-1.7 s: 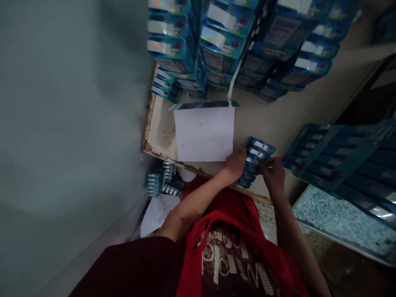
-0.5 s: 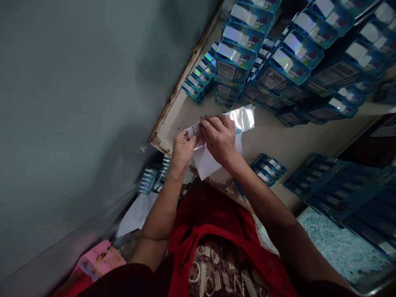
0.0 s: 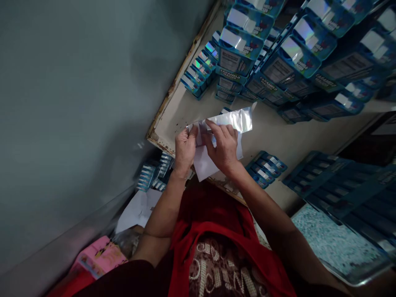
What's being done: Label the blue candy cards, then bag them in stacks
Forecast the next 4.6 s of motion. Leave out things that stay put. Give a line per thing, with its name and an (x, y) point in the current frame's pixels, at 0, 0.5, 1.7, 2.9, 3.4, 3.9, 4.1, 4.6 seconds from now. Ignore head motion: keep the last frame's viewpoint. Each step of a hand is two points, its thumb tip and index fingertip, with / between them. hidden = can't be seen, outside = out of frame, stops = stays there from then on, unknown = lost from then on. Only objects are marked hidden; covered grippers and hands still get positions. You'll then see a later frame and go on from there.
holographic sticker sheet with white backing: (218, 142) (218, 143) (227, 140) (227, 140) (228, 138) (218, 135) (219, 134) (214, 155)
left hand: (198, 123)/(201, 130) (203, 123)/(206, 128) (259, 176)/(250, 176) (229, 170)/(222, 172) (199, 119)/(193, 120) (195, 130)/(190, 130) (198, 133)/(194, 133) (204, 132)/(200, 135)
right hand: (205, 132)/(203, 121) (209, 129)/(207, 126) (269, 184)/(276, 183) (276, 181)/(280, 180) (209, 129)/(207, 127) (201, 134)/(197, 132) (200, 135)/(196, 135) (201, 135)/(202, 140)

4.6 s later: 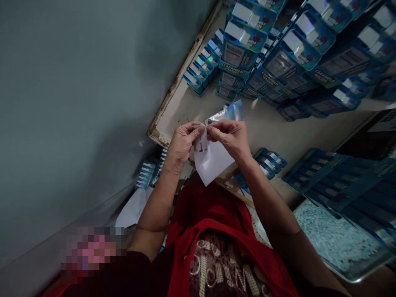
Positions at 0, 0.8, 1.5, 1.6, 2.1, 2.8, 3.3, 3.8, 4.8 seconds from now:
holographic sticker sheet with white backing: (217, 148) (218, 153) (216, 124) (216, 120) (215, 115) stops
small holographic sticker: (206, 132) (209, 133) (244, 130) (252, 134) (262, 146) (282, 159) (270, 170) (249, 188) (253, 183)
right hand: (205, 126)/(206, 132) (209, 127)/(212, 132) (250, 130)/(251, 135) (256, 136)/(255, 141) (269, 148)/(264, 150) (288, 161)/(285, 158) (285, 174)/(279, 172) (258, 192)/(259, 193) (260, 185)/(269, 185)

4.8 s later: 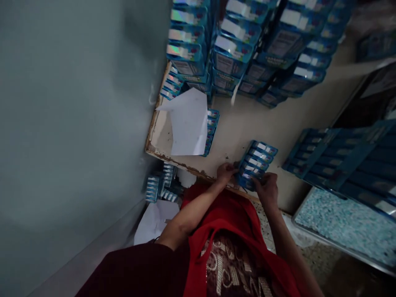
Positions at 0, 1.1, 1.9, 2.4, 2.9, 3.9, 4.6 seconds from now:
holographic sticker sheet with white backing: (187, 120) (203, 147) (207, 149) (205, 134) (212, 129) stops
small holographic sticker: hidden hidden hidden (214, 141) (242, 190) (241, 184) (246, 185)
left hand: (245, 174)/(237, 172) (202, 132)/(201, 118) (199, 129)/(200, 132) (195, 121)/(192, 115) (239, 181)/(231, 183) (239, 179)/(233, 180) (226, 181)/(223, 180)
right hand: (255, 178)/(266, 177) (218, 134)/(220, 135) (205, 130)/(201, 129) (221, 144)/(224, 148) (250, 192)/(251, 196) (248, 184)/(247, 187) (257, 191)/(265, 187)

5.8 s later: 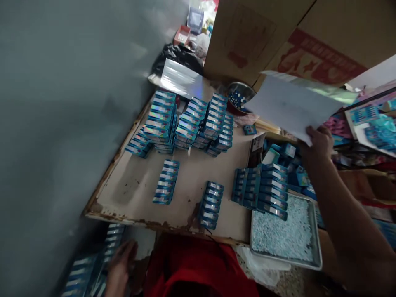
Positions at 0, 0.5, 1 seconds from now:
holographic sticker sheet with white backing: hidden (233, 73) (216, 87)

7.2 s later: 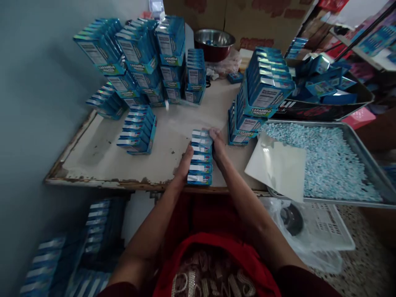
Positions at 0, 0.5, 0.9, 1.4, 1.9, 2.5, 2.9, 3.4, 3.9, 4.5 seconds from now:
tray of six blue candy packs: (200, 158) (202, 202) (206, 200) (204, 192) (204, 192) (204, 192) (204, 192) (204, 192) (209, 199) (217, 194)
clear plastic bag: (191, 122) (193, 160) (208, 76) (188, 142) (193, 145) (199, 134) (199, 134) (202, 133) (208, 168) (211, 187)
small holographic sticker: (199, 158) (200, 203) (203, 203) (201, 201) (201, 201) (201, 201) (201, 201) (201, 201) (207, 203) (213, 195)
small holographic sticker: (198, 167) (199, 218) (204, 216) (203, 214) (203, 214) (203, 214) (203, 214) (203, 214) (208, 215) (215, 207)
small holographic sticker: (197, 178) (197, 235) (204, 228) (204, 224) (204, 224) (204, 224) (204, 224) (204, 224) (209, 228) (217, 221)
left hand: (193, 145)/(202, 147) (195, 185)/(194, 174) (186, 207)/(192, 187) (195, 156)/(194, 146) (191, 166)/(191, 169) (187, 169)/(186, 176) (187, 172)/(186, 176) (187, 178)/(185, 178) (192, 197)/(192, 201) (213, 226)/(201, 212)
right hand: (210, 127)/(210, 132) (216, 161)/(210, 165) (212, 80)/(211, 86) (201, 155)/(199, 155) (214, 163)/(213, 164) (219, 170)/(215, 171) (220, 173)/(216, 172) (221, 177)/(217, 177) (226, 201)/(221, 201) (224, 225)/(227, 202)

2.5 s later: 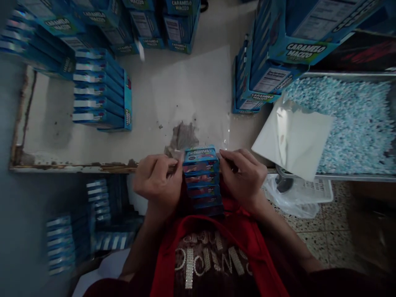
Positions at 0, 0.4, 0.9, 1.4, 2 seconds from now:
tray of six blue candy packs: (203, 181) (203, 181) (203, 181) (210, 188) (218, 180)
clear plastic bag: (192, 101) (192, 100) (197, 98) (207, 148) (212, 169)
small holographic sticker: (200, 192) (200, 192) (200, 192) (207, 192) (215, 182)
small holographic sticker: (202, 203) (202, 203) (202, 203) (208, 203) (216, 192)
small holographic sticker: (204, 212) (204, 212) (204, 212) (210, 216) (219, 205)
left hand: (179, 154)/(179, 164) (180, 157)/(180, 162) (182, 159)/(180, 159) (190, 180)/(190, 184) (214, 207)/(200, 192)
right hand: (223, 154)/(217, 155) (223, 158)/(218, 156) (223, 158)/(218, 158) (229, 184)/(223, 186) (225, 204)/(230, 185)

